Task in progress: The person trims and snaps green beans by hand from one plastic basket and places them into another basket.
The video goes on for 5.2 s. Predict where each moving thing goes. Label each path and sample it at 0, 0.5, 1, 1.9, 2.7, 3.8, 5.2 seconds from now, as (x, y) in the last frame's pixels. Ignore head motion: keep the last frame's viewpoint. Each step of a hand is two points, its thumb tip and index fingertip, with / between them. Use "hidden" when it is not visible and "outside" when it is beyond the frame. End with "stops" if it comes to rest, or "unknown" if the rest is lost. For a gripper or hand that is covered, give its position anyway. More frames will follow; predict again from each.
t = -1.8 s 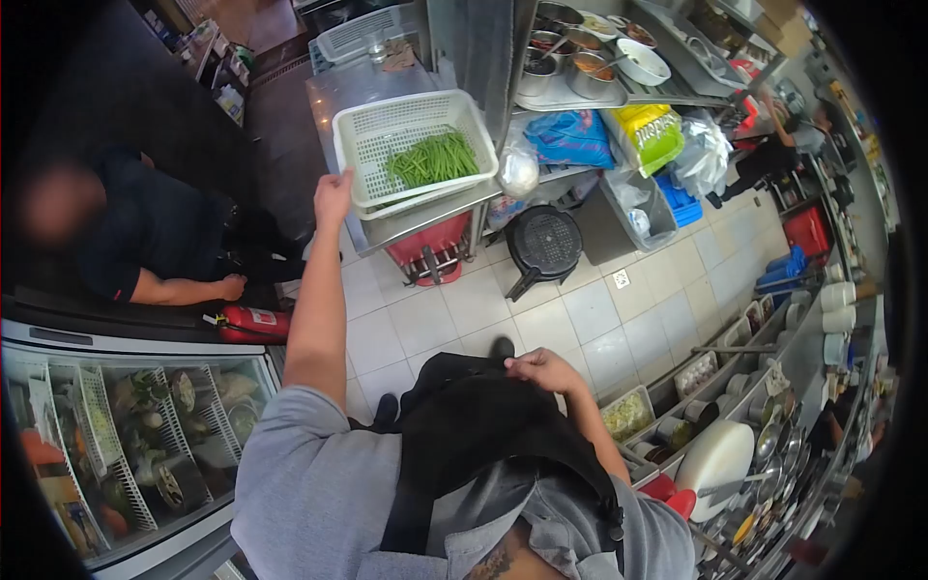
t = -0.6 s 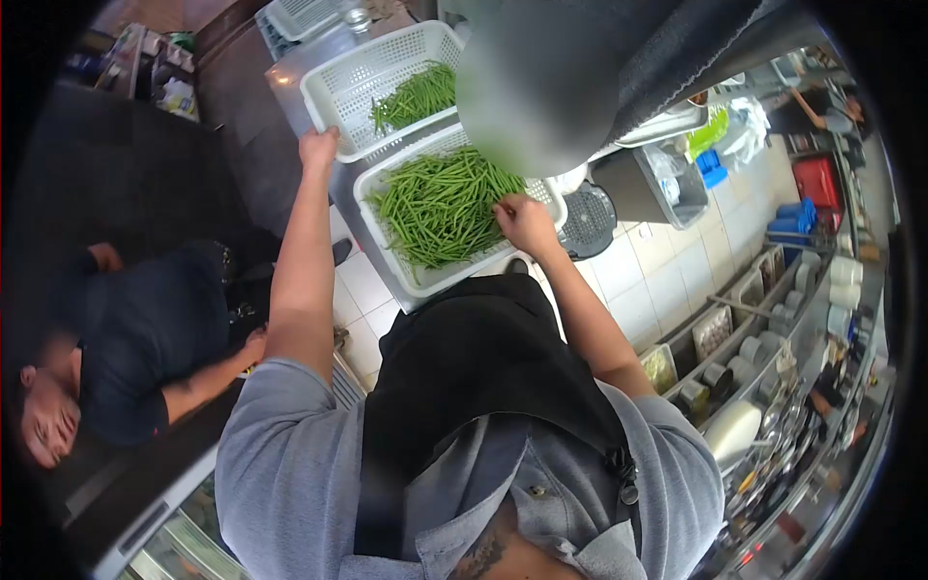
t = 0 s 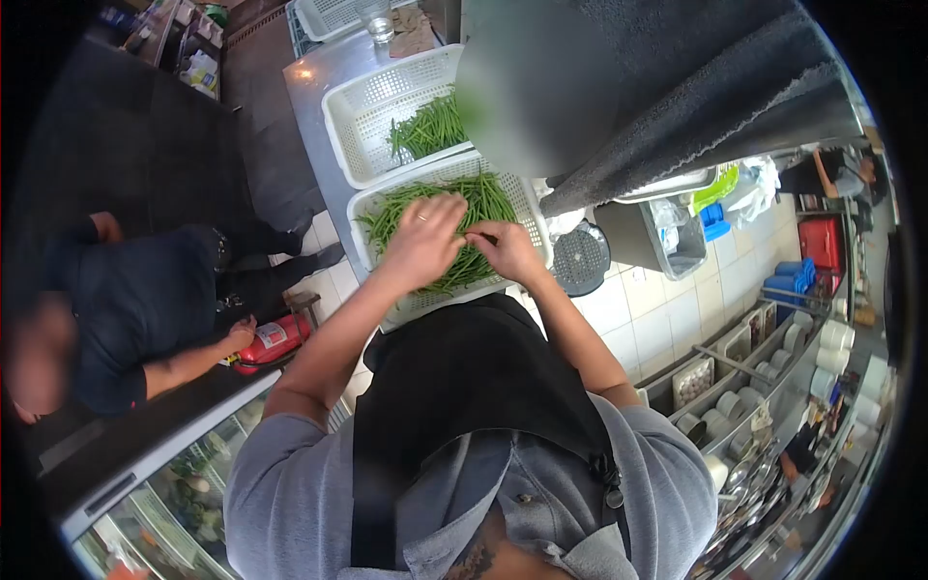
handful of green beans: hidden (479, 231) (451, 220) (460, 225) (434, 250) hidden (430, 219)
left hand: (459, 232)/(463, 202) (470, 236)/(471, 228) (446, 204)/(457, 202) (456, 197)/(467, 197) (418, 223)/(423, 219) (413, 224)/(423, 223) (447, 220)/(444, 222)
right hand: (477, 233)/(475, 226) (498, 226)/(497, 222) (493, 227)/(491, 215) (491, 243)/(479, 240) (451, 262)/(446, 269) (493, 232)/(490, 229) (481, 213)/(481, 215)

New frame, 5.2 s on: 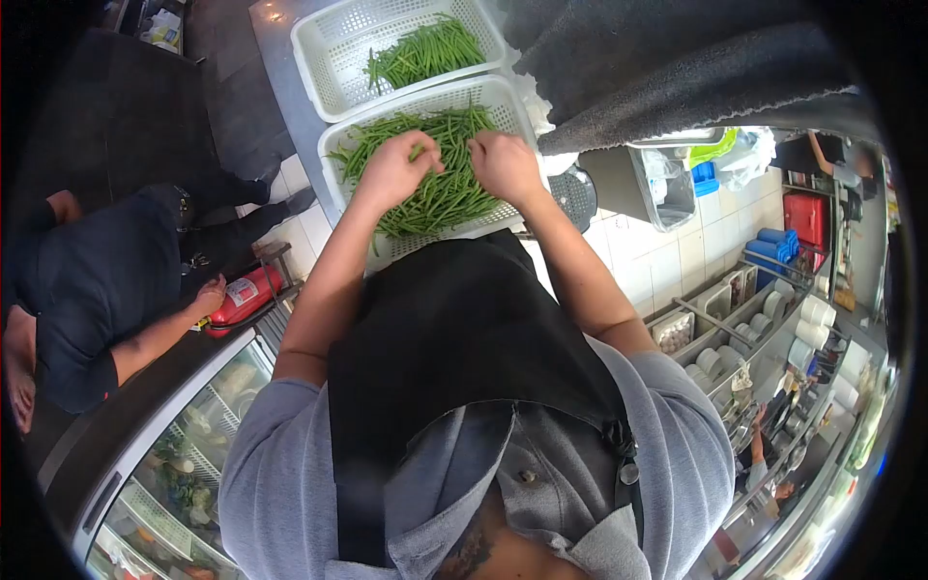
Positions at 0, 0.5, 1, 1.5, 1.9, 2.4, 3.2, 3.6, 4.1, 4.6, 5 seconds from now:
handful of green beans: (416, 152) (421, 138) (406, 150) (455, 160) (432, 152) (413, 129) (407, 154) (437, 175) (408, 135) stops
left hand: (437, 154)/(432, 156) (424, 128)/(427, 126) (421, 137)/(431, 149) (472, 167)/(464, 153) (455, 156)/(456, 160) (410, 112)/(426, 114) (426, 142)/(432, 156) (458, 185)/(449, 175) (429, 125)/(439, 125) (426, 125)/(434, 126) (428, 125)/(433, 131)
right hand: (476, 146)/(475, 150) (472, 139)/(464, 140) (492, 171)/(487, 169) (500, 159)/(497, 157) (487, 153)/(477, 156) (450, 165)/(446, 167) (469, 195)/(462, 190) (475, 171)/(470, 171) (459, 170)/(453, 165) (463, 174)/(460, 171) (473, 183)/(472, 179)

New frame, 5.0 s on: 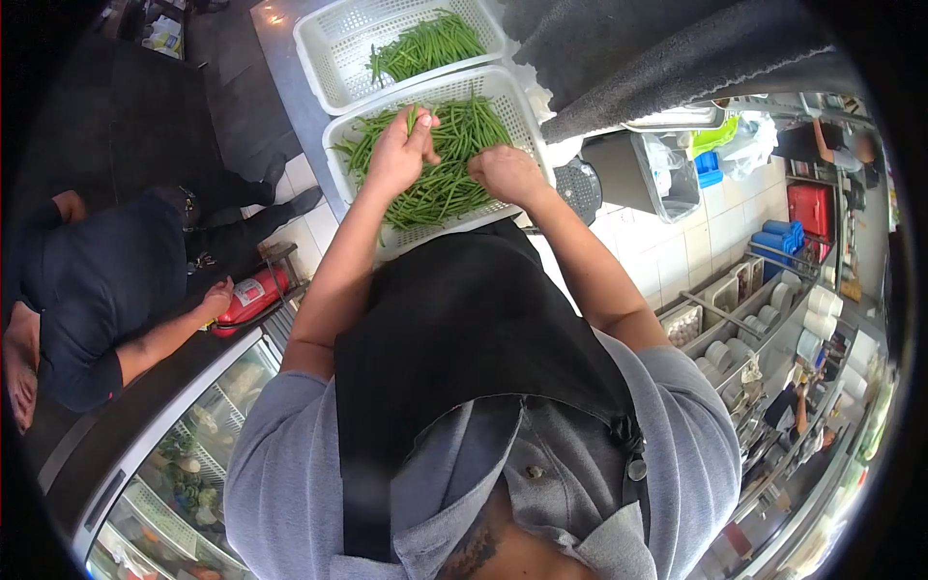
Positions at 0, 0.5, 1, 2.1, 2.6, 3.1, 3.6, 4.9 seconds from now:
handful of green beans: (413, 122) (449, 155) (411, 122) (400, 116) (420, 149) (442, 153) (401, 122) (446, 134)
left hand: (430, 113)/(436, 120) (469, 163)/(458, 147) (433, 111)/(442, 111) (420, 108)/(422, 115) (444, 154)/(437, 153) (467, 159)/(453, 144) (422, 107)/(435, 104) (474, 137)/(460, 127)
right hand: (477, 171)/(476, 168) (489, 151)/(486, 151) (465, 161)/(461, 160) (467, 162)/(463, 163) (469, 170)/(471, 168) (475, 147)/(472, 143) (457, 151)/(452, 157) (479, 117)/(474, 119)

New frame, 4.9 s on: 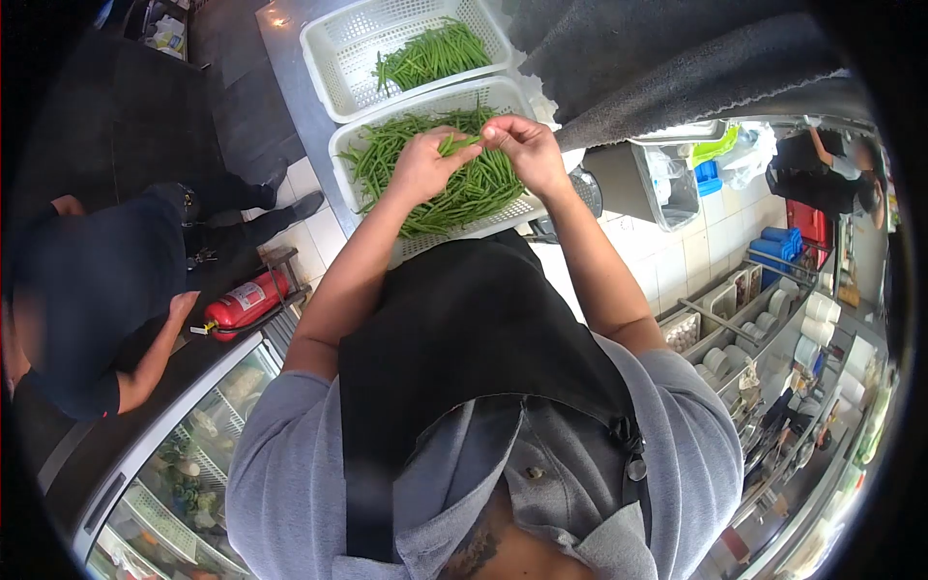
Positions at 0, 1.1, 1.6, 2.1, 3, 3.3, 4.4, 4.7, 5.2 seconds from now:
handful of green beans: (454, 145) (415, 127) (434, 148) (432, 151) (416, 132) (409, 136) (393, 141) (453, 159) (421, 125)
left hand: (482, 149)/(468, 138) (437, 122)/(444, 125) (456, 156)/(443, 156) (456, 156)/(443, 152) (444, 116)/(449, 121) (439, 124)/(440, 130) (407, 138)/(416, 139) (446, 166)/(459, 144) (458, 123)/(467, 134)
right hand: (487, 128)/(482, 131) (465, 176)/(461, 176) (464, 154)/(460, 146) (478, 148)/(480, 145) (477, 153)/(471, 157) (475, 152)/(466, 155) (474, 133)/(482, 132) (472, 153)/(468, 151) (490, 115)/(479, 120)

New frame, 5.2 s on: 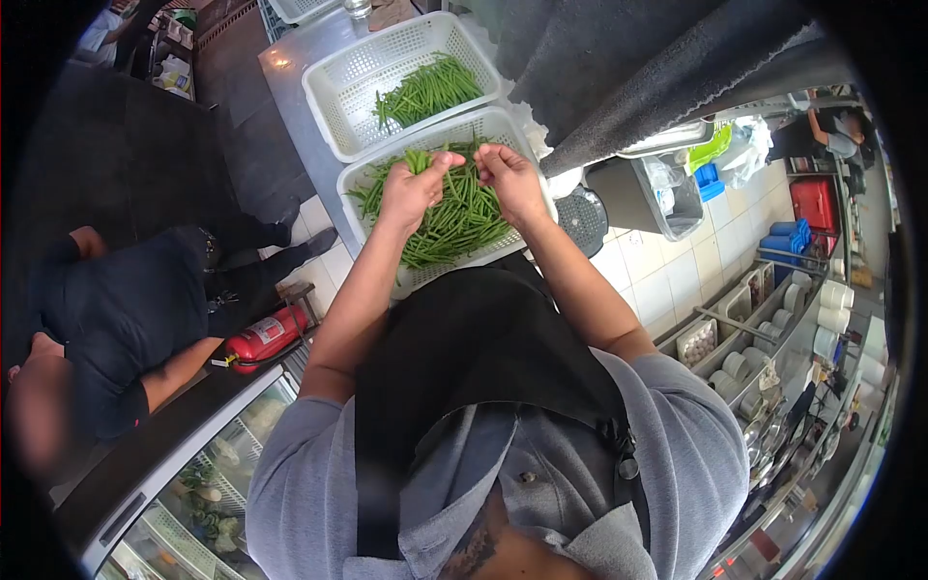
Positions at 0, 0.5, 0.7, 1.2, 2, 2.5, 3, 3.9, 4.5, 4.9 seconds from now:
handful of green beans: (418, 162) (405, 165) (418, 172) (406, 173) (422, 160) (403, 160) (377, 166) (402, 153) (384, 163) (384, 164)
left hand: (452, 157)/(461, 167) (429, 145)/(442, 146) (445, 160)/(452, 168) (429, 167)/(432, 172) (451, 150)/(458, 152) (430, 142)/(441, 144) (395, 148)/(407, 168) (427, 138)/(438, 140) (392, 143)/(410, 143) (406, 153)/(411, 168)
right hand: (482, 147)/(472, 152) (467, 178)/(461, 176) (454, 215)/(464, 211) (467, 131)/(471, 130) (478, 130)/(472, 136) (472, 156)/(469, 158) (468, 173)/(467, 170) (464, 172)/(453, 157) (482, 134)/(472, 137) (445, 185)/(449, 182)

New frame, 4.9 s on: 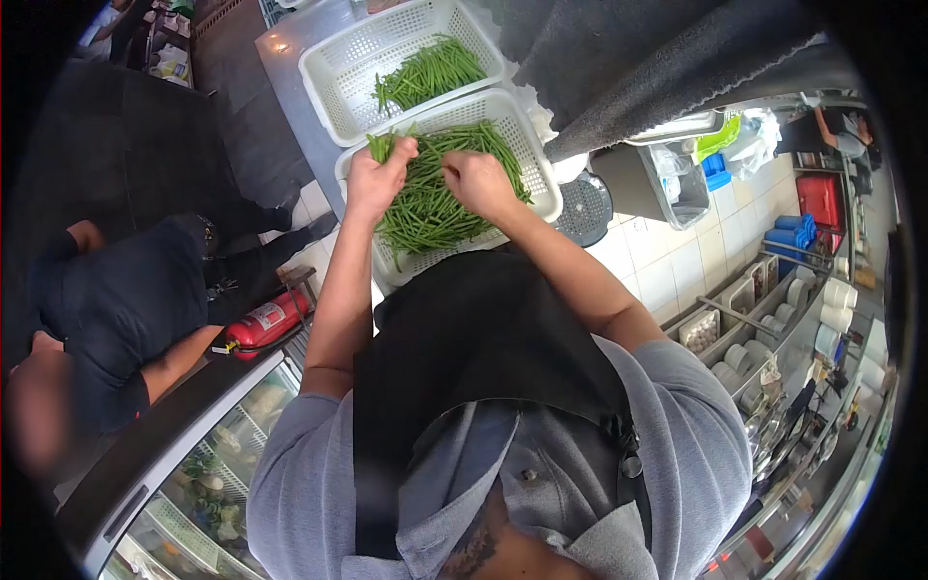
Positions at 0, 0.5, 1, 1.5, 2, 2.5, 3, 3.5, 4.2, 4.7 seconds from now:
handful of green beans: (383, 148) (435, 154) (407, 130) (413, 135) (418, 158) (345, 178) (417, 165) (445, 161) (406, 139) (404, 147)
left hand: (405, 137)/(411, 153) (457, 157)/(449, 144) (432, 116)/(440, 115) (439, 113)/(437, 116) (442, 132)/(438, 132) (361, 155)/(375, 161) (440, 166)/(432, 160) (459, 171)/(441, 163) (433, 128)/(436, 127) (430, 147)/(427, 150)
right hand: (446, 170)/(450, 166) (476, 139)/(472, 135) (467, 160)/(470, 160) (485, 145)/(482, 143) (483, 118)/(480, 119) (446, 153)/(443, 147) (451, 144)/(447, 144) (478, 148)/(471, 141) (466, 164)/(457, 164) (480, 185)/(474, 186)

